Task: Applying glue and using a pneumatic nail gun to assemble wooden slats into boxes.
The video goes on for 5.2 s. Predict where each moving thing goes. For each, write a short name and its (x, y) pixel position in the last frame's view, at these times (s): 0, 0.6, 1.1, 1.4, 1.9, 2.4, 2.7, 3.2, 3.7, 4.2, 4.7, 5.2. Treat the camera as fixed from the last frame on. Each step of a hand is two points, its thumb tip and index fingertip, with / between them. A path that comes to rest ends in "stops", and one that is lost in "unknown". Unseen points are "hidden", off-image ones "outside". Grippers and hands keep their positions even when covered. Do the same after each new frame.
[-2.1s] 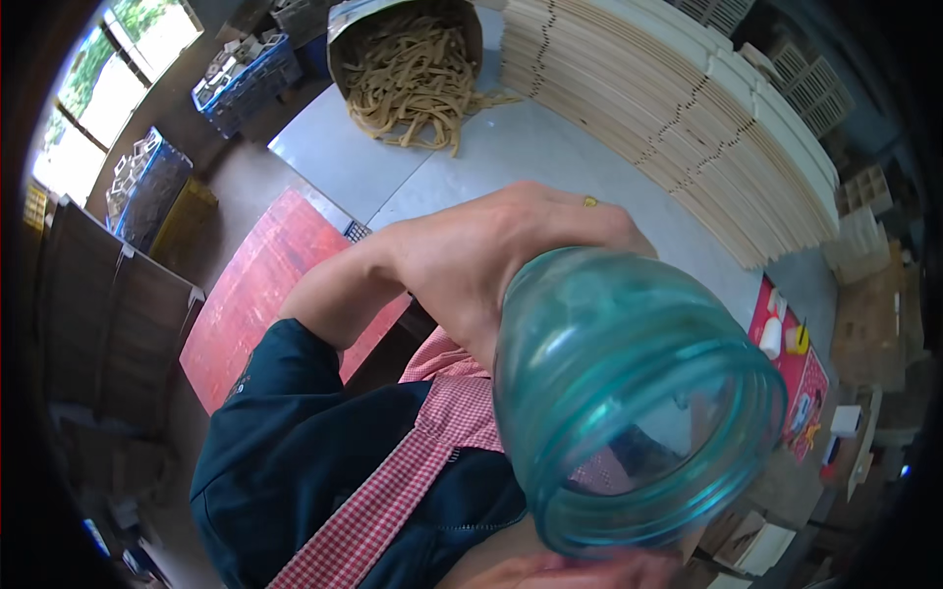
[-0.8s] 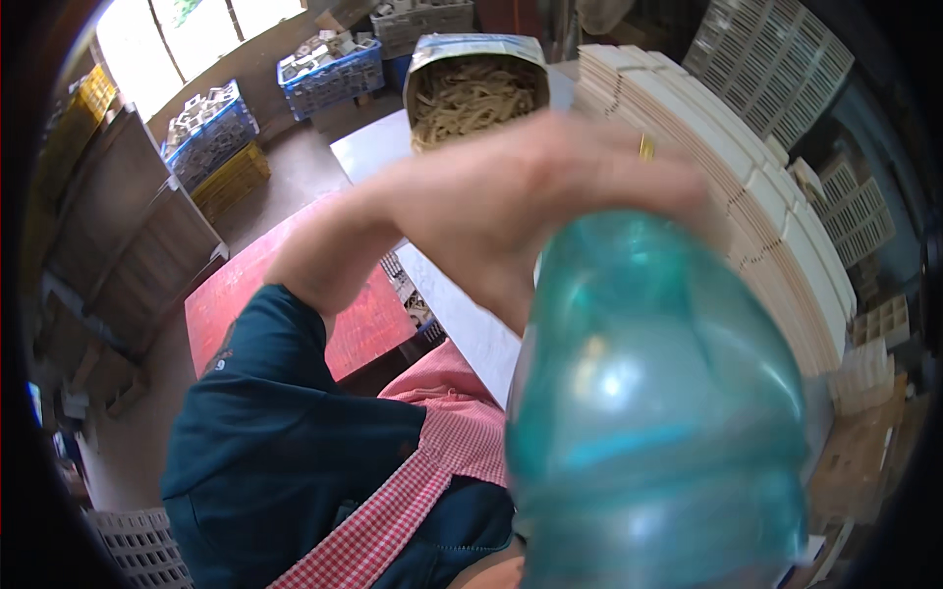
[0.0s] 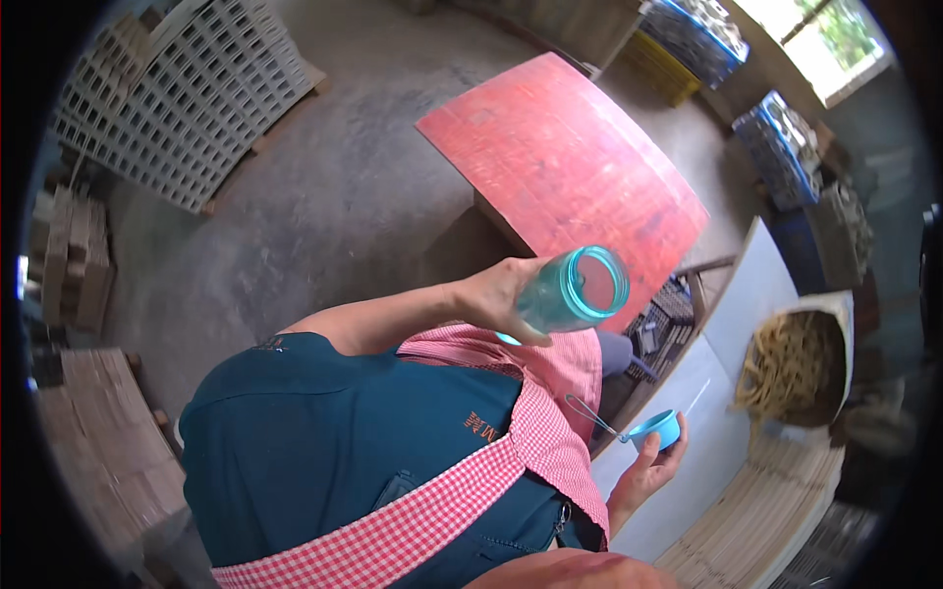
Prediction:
teal translucent water bottle: (567, 293) (515, 252) (530, 180) (653, 212) (707, 530) outside outside outside outside outside outside outside
light blue bottle lid: (656, 431) (655, 336) (609, 320) (603, 350) hidden hidden hidden hidden hidden hidden hidden hidden
left hand: (543, 343)/(571, 289) (498, 283)/(512, 234) (507, 222)/(529, 157) (606, 250)/(665, 174) (664, 516)/(751, 510) outside outside unknown
right hand: (654, 437)/(677, 415) (645, 336)/(659, 323) (600, 323)/(617, 312) (593, 350)/(612, 341) (575, 498)/(590, 488) (551, 543)/(563, 540) (531, 543)/(544, 547) (533, 529)/(549, 534) (526, 535)/(540, 542) (515, 535)/(536, 552) (532, 533)/(549, 544) (545, 551)/(563, 564)

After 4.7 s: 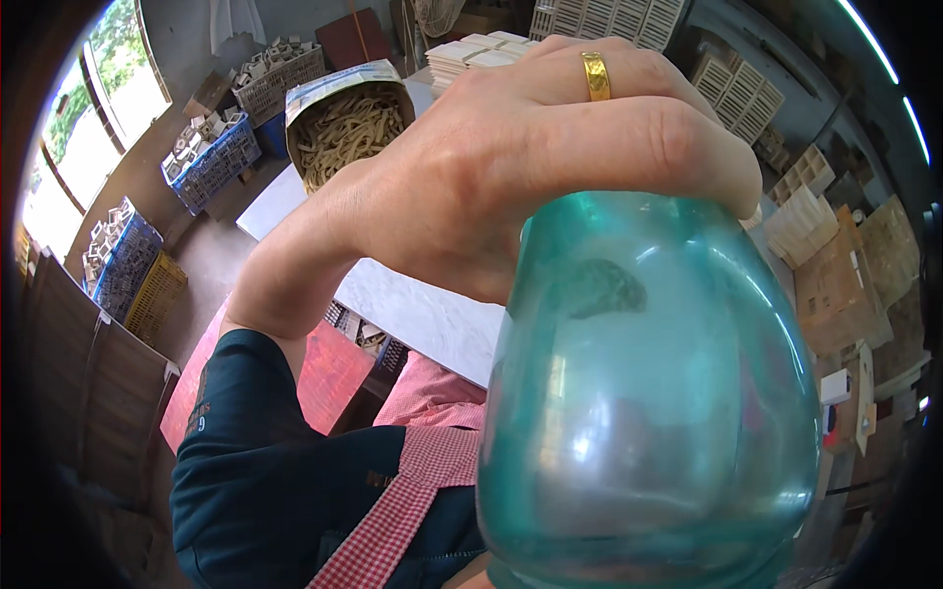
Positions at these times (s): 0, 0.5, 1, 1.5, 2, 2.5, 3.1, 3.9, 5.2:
teal translucent water bottle: (645, 383) (623, 388) (518, 346) (478, 401) (519, 311) (527, 366) (634, 304) hidden hidden
light blue bottle lid: hidden hidden (593, 308) (509, 347) (596, 305) (600, 352) (720, 274) (809, 309) hidden
left hand: (675, 223)/(690, 203) (563, 281)/(617, 218) (513, 397)/(538, 334) (518, 402)/(550, 331) (534, 346)/(537, 306) (543, 399)/(567, 359) (646, 336)/(640, 290) (587, 436)/(609, 429) (320, 338)/(311, 317)
right hand: (561, 415)/(574, 388) (572, 404)/(589, 372) (582, 357)/(590, 258) (514, 405)/(516, 336) (553, 322)/(585, 281) (577, 385)/(601, 337) (674, 281)/(702, 270) (802, 321)/(817, 321) (641, 445)/(664, 440)

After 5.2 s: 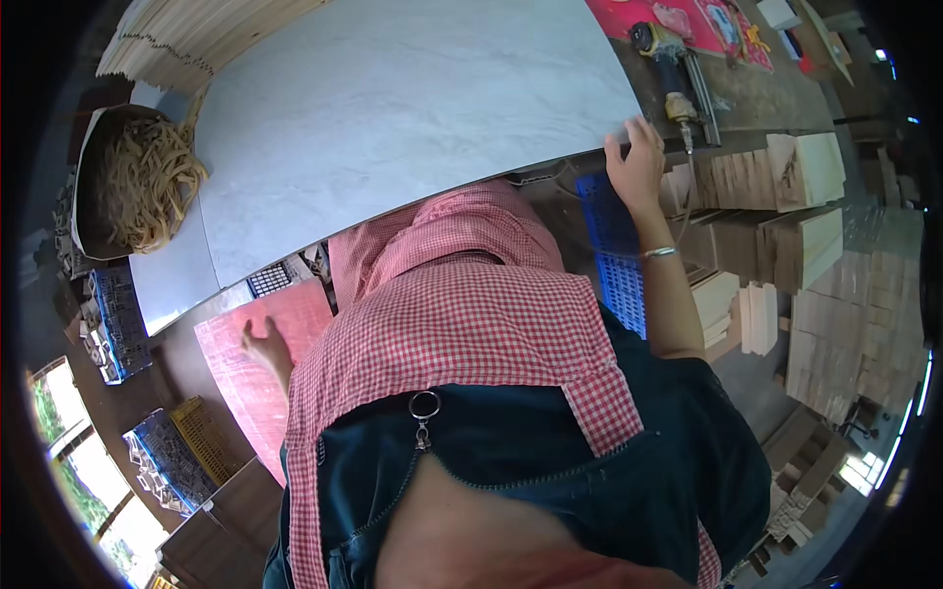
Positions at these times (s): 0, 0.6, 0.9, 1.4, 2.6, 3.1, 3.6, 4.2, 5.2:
pneumatic nail gun: (670, 74) (671, 68) (676, 68) (693, 68) stops
bunch of tan rubber bands: (147, 180) (147, 180) (147, 180) (147, 180) (147, 180) (149, 199) (137, 171) (146, 177) (146, 177)
left hand: (270, 315)/(250, 311) (311, 236)/(301, 226) (333, 194)/(317, 182) (340, 204)/(326, 191) (220, 169)/(217, 138) (195, 195)/(192, 165) (199, 177)/(202, 158) (221, 11)/(225, 4) outside/(233, 3)
right hand: (606, 137)/(627, 117) (648, 88)/(665, 77) (661, 91)/(677, 88) outside outside outside outside outside outside

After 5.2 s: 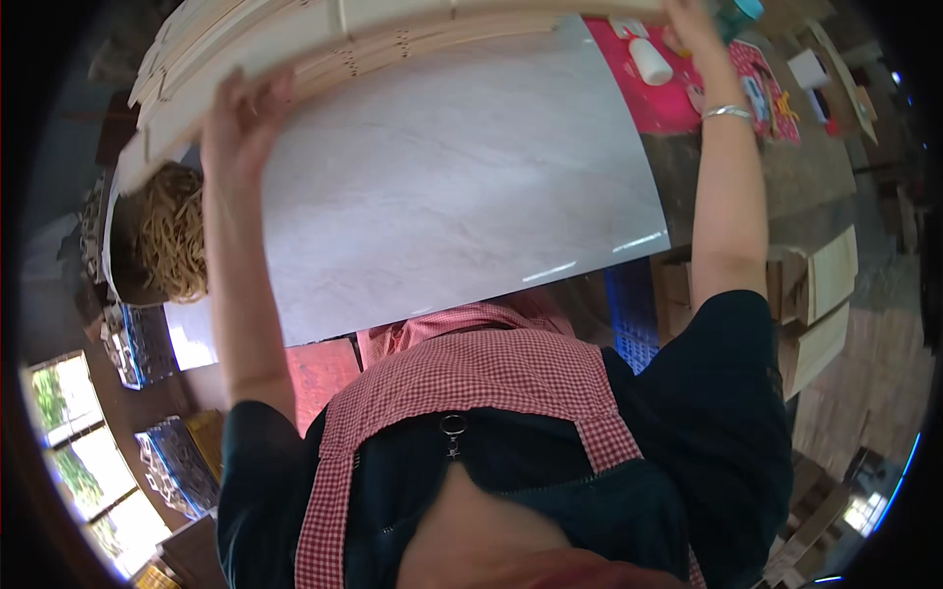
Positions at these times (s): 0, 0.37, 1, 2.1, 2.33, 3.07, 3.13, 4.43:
bunch of grooved wooden slats: (376, 18) (436, 144) (443, 136) (456, 202) (443, 161) (461, 191) (465, 190) (455, 178)
left hand: (238, 73)/(255, 78) (345, 176)/(359, 178) (343, 215)/(331, 186) (316, 262)/(314, 228) (310, 229)/(306, 196) (329, 288)/(313, 250) (331, 294)/(314, 257) (321, 297)/(273, 272)
right hand: (657, 10)/(655, 26) (678, 130)/(690, 125) (621, 125)/(614, 92) (618, 177)/(596, 148) (606, 148)/(585, 118) (615, 211)/(603, 172) (614, 221)/(605, 182) (669, 195)/(679, 175)

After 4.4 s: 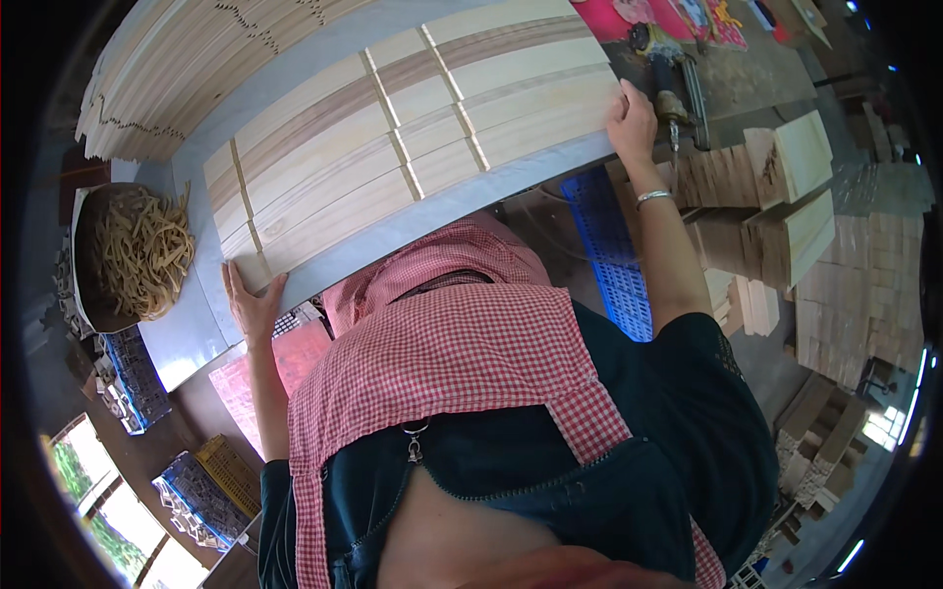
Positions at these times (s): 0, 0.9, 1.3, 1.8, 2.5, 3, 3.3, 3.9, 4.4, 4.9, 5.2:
bunch of tan rubber bands: (143, 253) (143, 253) (143, 253) (143, 253) (143, 253) (144, 261) (157, 248) (156, 257) (147, 272) (154, 255) (162, 257)
bunch of grooved wooden slats: (395, 130) (392, 134) (392, 130) (369, 116) (341, 128) (329, 137) stops
left hand: (282, 275)/(232, 261) (347, 104)/(316, 84) (445, 209)/(428, 146) (413, 184)/(391, 128) (335, 154)/(319, 119) (172, 252)/(175, 216) (167, 245)/(167, 215) (165, 260)/(158, 239) (184, 209)/(183, 170) (115, 241)/(119, 230) (145, 229)/(138, 229)
right hand: (615, 106)/(622, 85) (481, 21)/outside (396, 52)/(408, 36) (369, 45)/(382, 32) (379, 34)/(383, 21) (389, 30)/(387, 18) (396, 29)/(392, 16) (399, 26)/(396, 14) (391, 25)/(388, 14) stops

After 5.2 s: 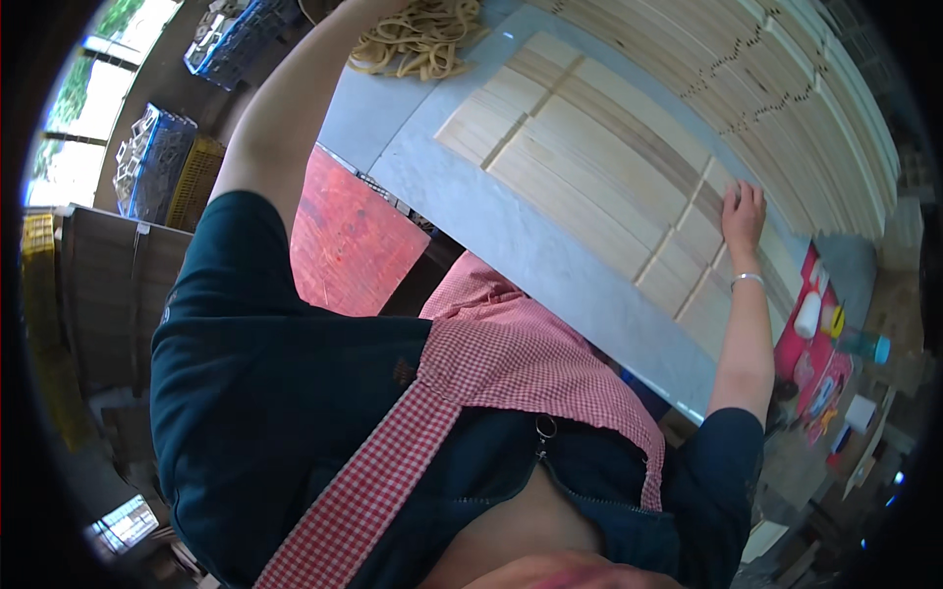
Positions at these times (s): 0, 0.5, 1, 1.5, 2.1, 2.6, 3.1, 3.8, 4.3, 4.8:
bunch of tan rubber bands: (420, 35) (424, 5) stops
bunch of grooved wooden slats: (622, 177) (622, 177) (655, 215) (651, 218) (659, 220) (659, 221) (659, 220) (664, 221) (661, 219) (660, 214)
left hand: (446, 3)/outside (527, 77)/(527, 61) (514, 51)/(505, 33) (518, 54)/(511, 48) (465, 81)/(452, 64) (470, 91)/(460, 76) (461, 96)/(453, 80) (443, 123)/(437, 103) (438, 121)/(434, 98) (475, 89)/(471, 67)
right hand: (729, 192)/(737, 180) (747, 231)/(766, 217) (784, 310)/(792, 303) (782, 305)/(791, 299) (773, 354)/(775, 350) (764, 353)/(767, 350) (764, 363)/(768, 359) (745, 378)/(752, 371) (749, 371)/(756, 364) (759, 350)/(765, 343)

